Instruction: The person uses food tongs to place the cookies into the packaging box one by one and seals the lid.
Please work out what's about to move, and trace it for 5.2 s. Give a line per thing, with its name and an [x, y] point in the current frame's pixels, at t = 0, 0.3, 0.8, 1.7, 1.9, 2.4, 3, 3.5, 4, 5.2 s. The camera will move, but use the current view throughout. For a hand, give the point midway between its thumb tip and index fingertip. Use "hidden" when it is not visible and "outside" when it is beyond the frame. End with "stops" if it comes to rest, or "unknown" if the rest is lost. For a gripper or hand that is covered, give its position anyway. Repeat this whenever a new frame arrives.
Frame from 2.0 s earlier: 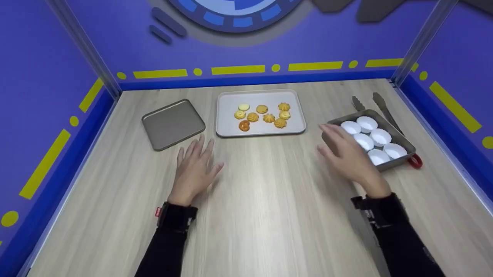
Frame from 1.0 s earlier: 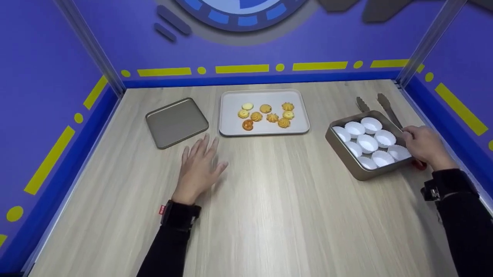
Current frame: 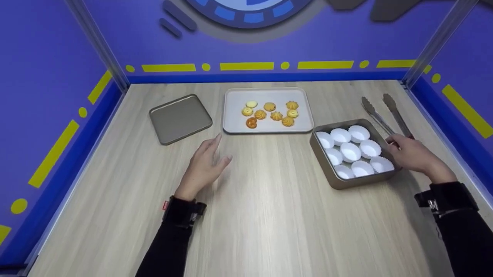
square metal tin with white paper cups: [354, 153] [340, 158] [308, 164] [270, 166] stops
metal tongs with red handle: [398, 132] [398, 132] [398, 132] [398, 132] [398, 132] [398, 132] [398, 133] [397, 133] [368, 111] [329, 129]
left hand: [228, 147] [231, 149] [236, 155] stops
right hand: [388, 146] [372, 153] [341, 162] [306, 168] [303, 168] [303, 168] [397, 134] [408, 140] [375, 120] [333, 138]

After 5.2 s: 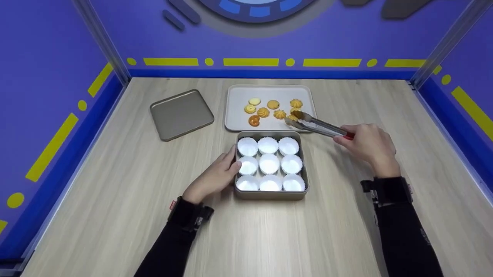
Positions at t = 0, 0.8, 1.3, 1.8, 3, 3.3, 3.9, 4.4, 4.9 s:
metal tongs with red handle: [335, 131] [335, 131] [333, 128] [307, 136] [292, 146] [295, 144] [336, 122] [334, 127] [334, 127]
golden ridged swirl cookie: [291, 119] [290, 118] [289, 114] [255, 130] [246, 149] stops
right hand: [338, 139] [336, 138] [339, 133] [318, 141] [304, 149] [308, 147] [341, 133] [337, 138] [340, 141]

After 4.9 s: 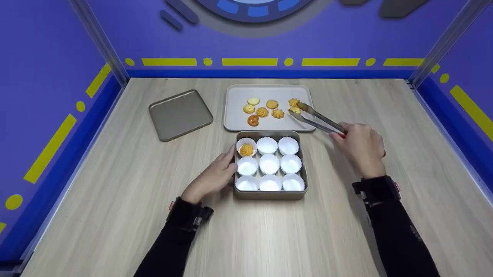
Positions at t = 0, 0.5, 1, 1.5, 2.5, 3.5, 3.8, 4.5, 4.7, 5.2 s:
metal tongs with red handle: [333, 126] [332, 127] [333, 126] [333, 127] [334, 127] [327, 127] [318, 139] [314, 143] [313, 144] [326, 126]
round pale yellow cookie: [296, 110] [296, 110] [296, 110] [298, 111] [298, 110] [280, 113] [269, 135] [266, 142] [266, 144] [265, 148]
right hand: [339, 140] [336, 137] [339, 140] [336, 137] [337, 135] [337, 133] [330, 144] [322, 150] [323, 152] [336, 132]

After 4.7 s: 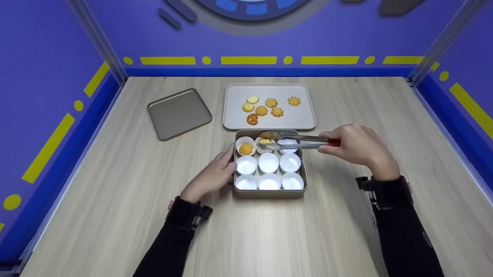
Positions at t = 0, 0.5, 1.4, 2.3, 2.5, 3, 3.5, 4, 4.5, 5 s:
metal tongs with red handle: [312, 142] [325, 124] [325, 113] [328, 115] [331, 116] [343, 135] [340, 140] [334, 139] stops
golden flower-shaped cookie: [293, 101] [293, 101] [293, 101] [296, 100] [294, 100] [288, 127] [287, 141] [284, 142] stops
right hand: [322, 150] [335, 131] [333, 127] [337, 129] [340, 129] [351, 143] [347, 145] [342, 146] stops

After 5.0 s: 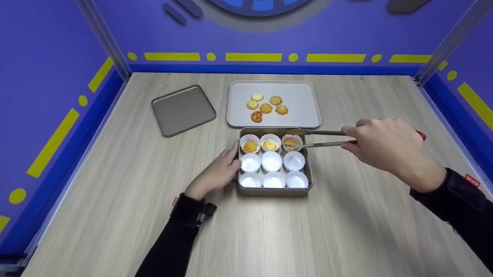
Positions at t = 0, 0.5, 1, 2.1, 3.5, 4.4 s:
metal tongs with red handle: [341, 138] [334, 137] [328, 133] [327, 132] [331, 136] [330, 119]
right hand: [348, 145] [348, 145] [343, 139] [340, 138] [352, 139] [341, 125]

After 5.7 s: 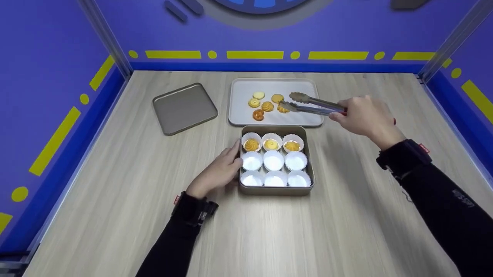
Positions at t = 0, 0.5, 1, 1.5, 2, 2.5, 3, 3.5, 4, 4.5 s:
metal tongs with red handle: [329, 109] [323, 115] [320, 116] [327, 116] [310, 153] [304, 160] [303, 162] [304, 162] [319, 115] [307, 114]
golden flower-shaped cookie: [283, 109] [283, 109] [282, 106] [284, 102] [254, 146] [251, 156] [252, 160] stops
right hand: [336, 118] [332, 127] [329, 127] [338, 129] [321, 158] [315, 164] [314, 167] [316, 166] [330, 128] [318, 126]

